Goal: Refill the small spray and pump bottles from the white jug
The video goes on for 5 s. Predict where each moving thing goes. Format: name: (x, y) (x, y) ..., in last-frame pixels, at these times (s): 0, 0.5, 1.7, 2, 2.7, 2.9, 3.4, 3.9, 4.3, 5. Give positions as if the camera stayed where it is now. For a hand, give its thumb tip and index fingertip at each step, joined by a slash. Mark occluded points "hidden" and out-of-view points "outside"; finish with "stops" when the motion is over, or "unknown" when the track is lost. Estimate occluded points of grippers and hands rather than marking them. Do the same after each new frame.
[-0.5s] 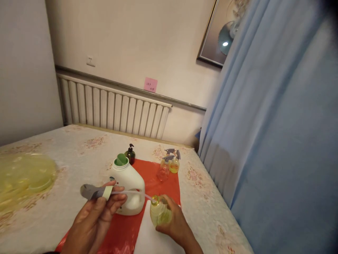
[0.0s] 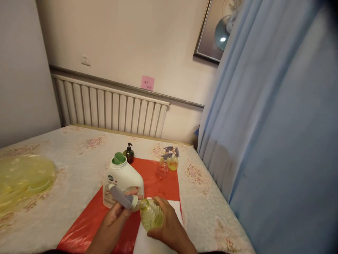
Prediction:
yellow ribbed spray bottle: (151, 214) (148, 219) (146, 225) (146, 236) stops
grey and pale green trigger spray head: (123, 198) (131, 198) (134, 198) (135, 200) (139, 196) (140, 195) (143, 193) (145, 191) (147, 193) (144, 198)
left hand: (134, 203)/(135, 192) (140, 206)/(142, 197) (140, 210)/(144, 200) (138, 210)/(145, 203) (143, 206)/(146, 199) (145, 205)/(144, 198) (144, 201)/(146, 194) (146, 198)/(148, 197) (147, 199)/(146, 198) (150, 202)/(148, 199)
right hand: (150, 235)/(151, 200) (146, 243)/(148, 208) (140, 250)/(145, 209) outside/(141, 207) outside/(142, 219) outside/(143, 217) outside/(143, 218) outside/(144, 216) outside/(145, 215) outside/(145, 213)

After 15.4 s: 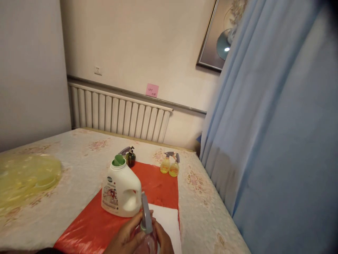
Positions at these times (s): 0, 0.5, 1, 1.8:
grey trigger spray head: (146, 214) (145, 213) (141, 204) (141, 197)
left hand: (146, 229)/(150, 212) (147, 230)/(149, 216) (145, 218)/(145, 207) (147, 213)/(150, 200)

